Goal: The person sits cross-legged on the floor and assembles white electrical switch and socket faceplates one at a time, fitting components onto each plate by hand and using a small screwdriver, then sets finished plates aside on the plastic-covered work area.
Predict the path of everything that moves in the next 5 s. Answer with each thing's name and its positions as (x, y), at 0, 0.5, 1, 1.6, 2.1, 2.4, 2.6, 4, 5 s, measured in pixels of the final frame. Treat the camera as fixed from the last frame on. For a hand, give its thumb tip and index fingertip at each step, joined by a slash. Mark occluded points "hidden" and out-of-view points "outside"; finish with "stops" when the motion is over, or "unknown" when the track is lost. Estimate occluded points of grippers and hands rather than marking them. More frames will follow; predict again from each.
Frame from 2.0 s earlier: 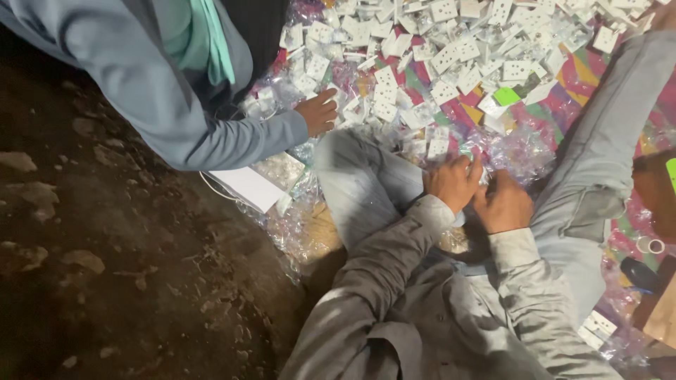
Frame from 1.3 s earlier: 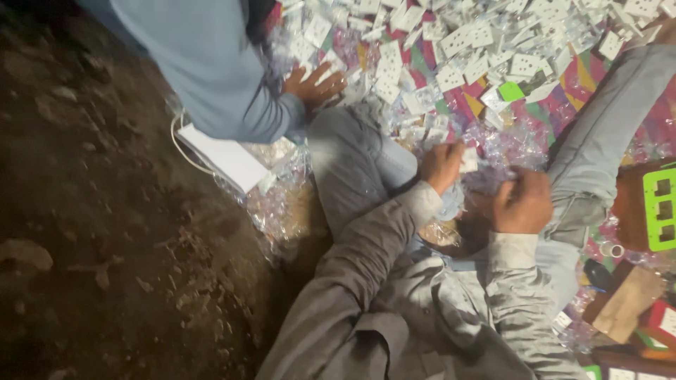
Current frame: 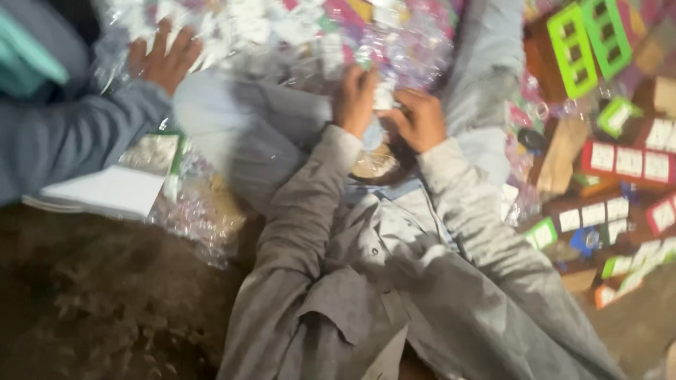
white socket plate: (383, 96) (365, 98) (355, 104) (366, 116) (351, 95) (352, 107) (352, 110) (359, 98) (366, 103)
small yellow-handled screwdriver: hidden hidden (398, 89) (400, 95) (374, 97) hidden hidden hidden (444, 68)
left hand: (376, 69)/(369, 80) (351, 69)/(352, 75) (351, 73)/(346, 92) (364, 78)/(358, 99) (330, 58)/(345, 78) (334, 61)/(348, 69) (350, 71)/(348, 63) (374, 97)/(361, 66) (377, 112)/(373, 82)
right hand: (377, 115)/(388, 101) (382, 107)/(377, 92) (378, 90)/(377, 86) (380, 96)/(381, 97) (362, 102)/(373, 96) (365, 105)/(368, 106) (427, 81)/(415, 82) (382, 101)/(374, 90) (419, 64)/(434, 50)

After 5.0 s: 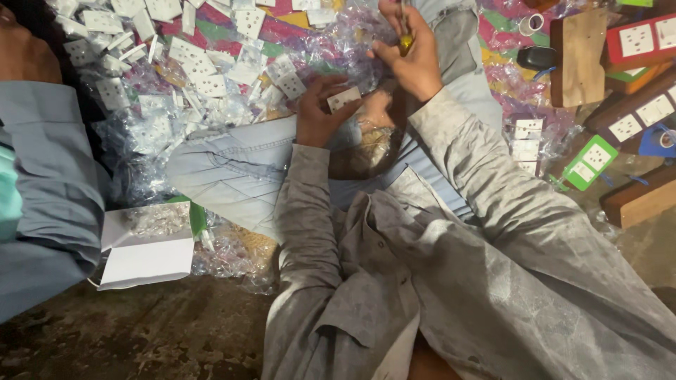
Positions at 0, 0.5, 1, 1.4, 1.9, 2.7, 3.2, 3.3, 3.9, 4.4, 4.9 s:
white socket plate: (285, 76) (285, 76) (285, 76) (292, 89) (306, 65) (304, 91) (307, 88) (307, 88) (316, 90) (319, 102) (321, 90)
small yellow-handled screwdriver: (405, 34) (363, 78) hidden hidden hidden (328, 101) (329, 101) (329, 100) (333, 97) (337, 94) (350, 79)
left hand: (357, 105)/(343, 78) (366, 102)/(319, 60) (263, 89)/(270, 79) (250, 107)/(260, 103) (277, 81)/(283, 81) (271, 78)/(301, 81) (287, 76)/(304, 83) (283, 77)/(305, 87) (291, 79)/(309, 89) (300, 84)/(328, 80) (289, 74)/(312, 77)
right hand: (378, 42)/(386, 22) (344, 98)/(343, 80) unknown

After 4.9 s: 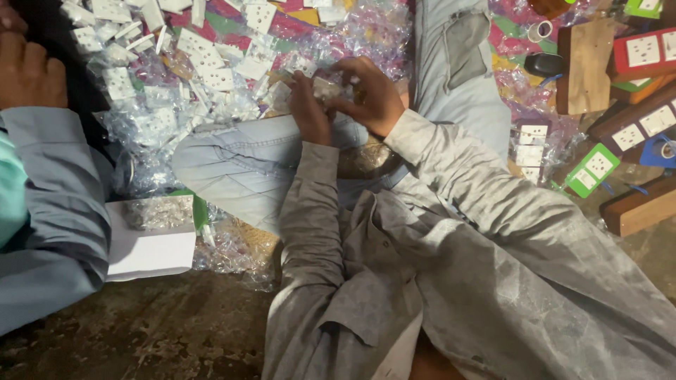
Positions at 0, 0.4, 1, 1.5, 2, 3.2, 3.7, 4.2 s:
white socket plate: (326, 90) (334, 91) (334, 89) (330, 96) (306, 100) (317, 93) (331, 88) (333, 86)
small yellow-handled screwdriver: (355, 80) (365, 70) (365, 73) (364, 76) hidden hidden hidden (376, 66)
left hand: (294, 73)/(317, 77) (307, 70)/(332, 76) (301, 69)/(323, 73) (310, 72)/(326, 75) (281, 81)/(307, 81) (286, 82)/(306, 70) (328, 80)/(330, 69) (333, 83)/(328, 59)
right hand: (338, 98)/(341, 75) (346, 82)/(347, 85) (345, 84)/(345, 84) (346, 86)/(349, 83) (341, 111)/(342, 110) (325, 107)/(333, 90) (351, 83)/(351, 79) (354, 73)/(352, 70)

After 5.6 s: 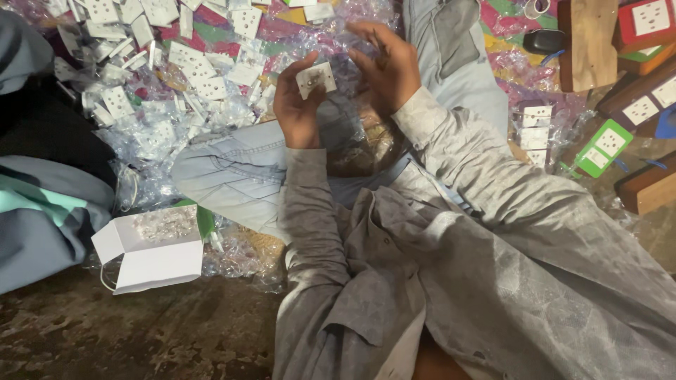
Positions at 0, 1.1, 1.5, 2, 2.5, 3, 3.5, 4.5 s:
white socket plate: (316, 80) (329, 69) (325, 62) (345, 77) hidden hidden hidden hidden
white socket plate: hidden hidden hidden hidden hidden hidden (311, 10) (318, 93)
small yellow-handled screwdriver: hidden hidden hidden hidden outside (255, 28) (284, 51) (351, 107)
left hand: (324, 87)/(304, 62) (346, 59)/(330, 46) (341, 54)/(325, 41) (346, 68)/(339, 58) (285, 76)/(307, 70) (286, 71)/(310, 63) (280, 62)/(279, 63) (289, 76)/(306, 81)
right hand: (351, 56)/(351, 31) (269, 173)/(264, 181) (240, 166)/(217, 167) (346, 94)/(348, 63) outside (262, 21)/(246, 14) (306, 33)/outside (348, 108)/(336, 97)

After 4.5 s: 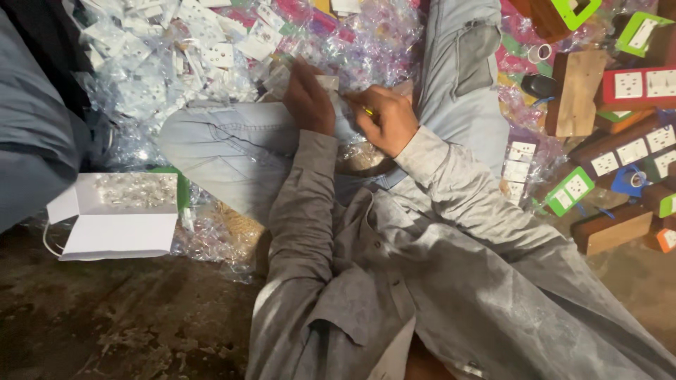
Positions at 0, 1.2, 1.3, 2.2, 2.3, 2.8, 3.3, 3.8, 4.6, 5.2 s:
white socket plate: (326, 88) (336, 94) (343, 103) (338, 90) (341, 90) (342, 91) (335, 84) (329, 87) (307, 79) (345, 97)
small yellow-handled screwdriver: (361, 108) (345, 94) (343, 90) (364, 98) (364, 98) (368, 92) (370, 75) (379, 75) (394, 76) (370, 88)
left hand: (302, 64)/(317, 73) (331, 72)/(336, 77) (339, 80)/(353, 85) (315, 70)/(327, 77) (319, 70)/(329, 77) (322, 68)/(335, 75) (306, 61)/(321, 62) (305, 60)/(331, 72) (266, 64)/(309, 68) (320, 69)/(338, 78)
right hand: (358, 109)/(348, 95) (350, 91)/(360, 90) (353, 91)/(361, 89) (351, 92)/(348, 77) (353, 94)/(350, 78) (356, 89)/(356, 80) (355, 81)/(348, 78) (362, 72)/(355, 73) (373, 67)/(381, 68) (351, 93)/(357, 79)

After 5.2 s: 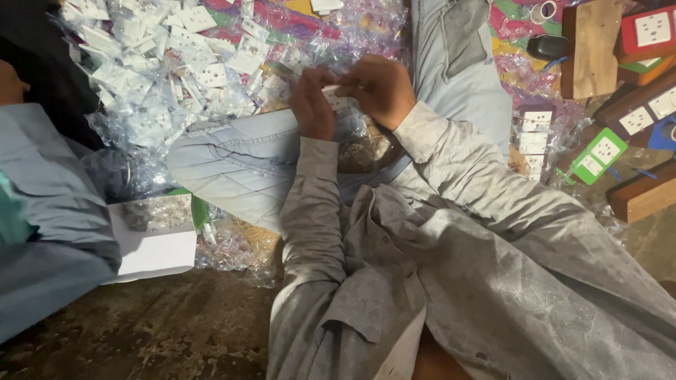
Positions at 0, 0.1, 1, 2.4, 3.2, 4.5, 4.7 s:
white socket plate: (337, 97) (340, 98) (333, 89) (329, 86) (338, 97) (357, 74) (355, 68)
small yellow-handled screwdriver: (359, 84) (361, 86) (355, 78) hidden (350, 64) hidden hidden
left hand: (309, 74)/(329, 78) (317, 73)/(332, 82) (318, 75)/(316, 70) (359, 82)/(320, 76) (325, 78)/(331, 80) (348, 41)/(350, 57) (349, 36)/(349, 47)
right hand: (341, 93)/(345, 78) (343, 90)/(350, 81) (342, 92)/(347, 82) (346, 90)/(344, 66) (355, 87)/(351, 85) (183, 223)/(161, 217) (221, 161)/(199, 152)

